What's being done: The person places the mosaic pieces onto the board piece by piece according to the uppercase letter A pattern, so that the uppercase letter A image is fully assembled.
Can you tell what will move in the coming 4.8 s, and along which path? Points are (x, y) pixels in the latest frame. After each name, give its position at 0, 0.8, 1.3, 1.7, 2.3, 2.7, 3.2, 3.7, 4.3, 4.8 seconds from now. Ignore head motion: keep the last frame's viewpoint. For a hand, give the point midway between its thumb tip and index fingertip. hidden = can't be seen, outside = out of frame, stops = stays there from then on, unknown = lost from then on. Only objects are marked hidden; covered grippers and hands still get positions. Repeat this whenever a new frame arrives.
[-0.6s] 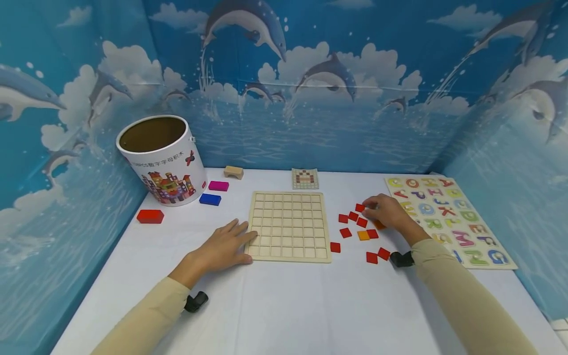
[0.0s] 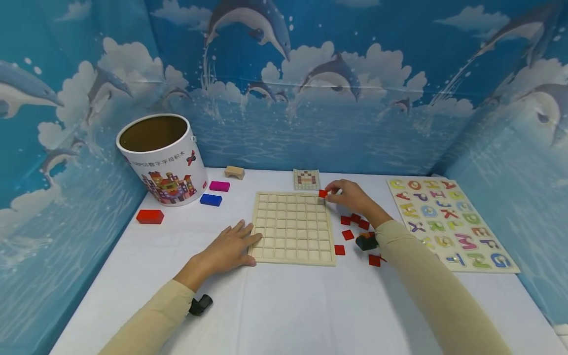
red square tile: (323, 193) (291, 198) stops
red square tile: (364, 225) (364, 225) (364, 225) (364, 225) (364, 223) (365, 221) (335, 201) (303, 203) stops
right hand: (334, 195) (302, 198) (318, 197) (381, 212) (372, 222) (373, 221) (342, 200) (311, 204) (311, 206) (328, 201)

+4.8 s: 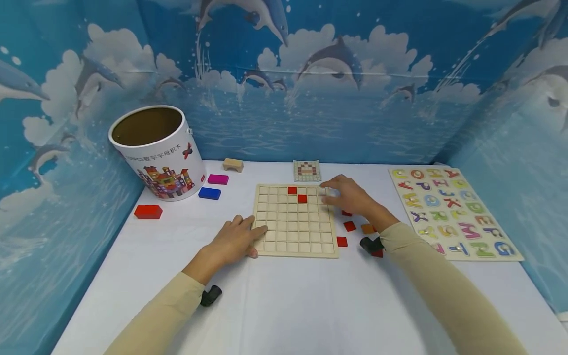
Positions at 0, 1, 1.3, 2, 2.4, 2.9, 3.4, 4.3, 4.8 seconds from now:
red square tile: (357, 209) (357, 209) (357, 209) (348, 193) (317, 203) (313, 207) stops
red square tile: (346, 213) (346, 213) (346, 213) (346, 213) (346, 213) (346, 213) (346, 213) (349, 210) (337, 204)
right hand: (330, 193) (367, 202) (363, 209) (352, 194) (325, 203) (321, 207) (354, 202) (355, 212) (343, 206)

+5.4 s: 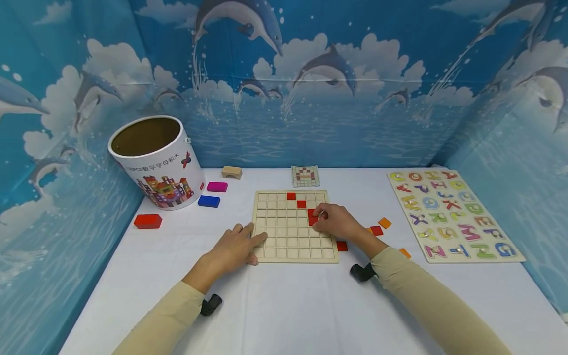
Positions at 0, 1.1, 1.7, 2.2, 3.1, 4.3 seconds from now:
red square tile: hidden (349, 228) (350, 227) (342, 218) (314, 231) (314, 231)
right hand: (322, 222) (354, 228) (354, 230) (345, 221) (325, 232) (383, 233)

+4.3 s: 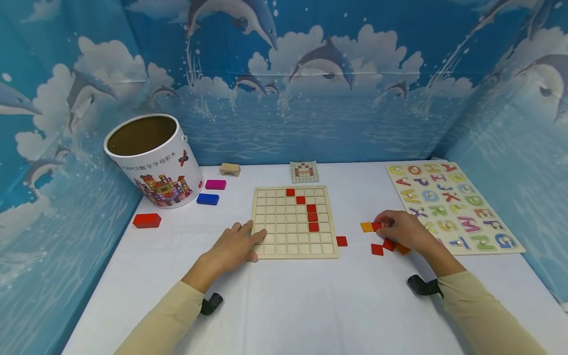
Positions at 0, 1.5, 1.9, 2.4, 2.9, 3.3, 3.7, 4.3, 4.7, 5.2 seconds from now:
red square tile: (376, 226) (283, 194) (280, 199) stops
red square tile: (342, 241) (342, 241) (342, 241) (342, 241) (342, 241) (341, 241) (342, 238) (315, 210) (273, 206) (269, 209)
right hand: (383, 227) (290, 195) (289, 201) (324, 192) (353, 233) (347, 241) (347, 240) (322, 212) (280, 207) (280, 208)

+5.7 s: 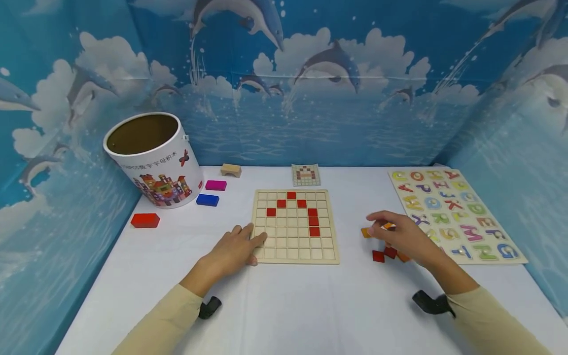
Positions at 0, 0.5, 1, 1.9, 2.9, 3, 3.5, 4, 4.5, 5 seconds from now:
red square tile: (378, 256) (378, 256) (381, 255) (315, 217) (271, 222) stops
red square tile: (390, 252) (390, 252) (390, 252) (390, 252) (390, 252) (390, 252) (390, 252) (392, 252) (393, 253) (365, 225)
right hand: (372, 224) (380, 254) (381, 258) (322, 219) (286, 220) (295, 218) (387, 231) (398, 254) (399, 254) (371, 226)

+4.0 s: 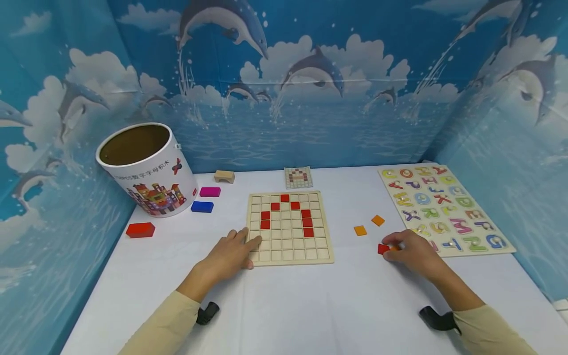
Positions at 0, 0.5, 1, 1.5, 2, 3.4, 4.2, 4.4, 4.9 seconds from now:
red square tile: (383, 248) (384, 249) (356, 223) (273, 227) (264, 234) stops
orange square tile: (378, 220) (378, 220) (378, 220) (378, 220) (378, 220) (378, 219) (324, 200) (296, 208) (276, 223)
right hand: (390, 250) (390, 250) (362, 223) (285, 226) (276, 234) (384, 219) (331, 201) (305, 209) (285, 225)

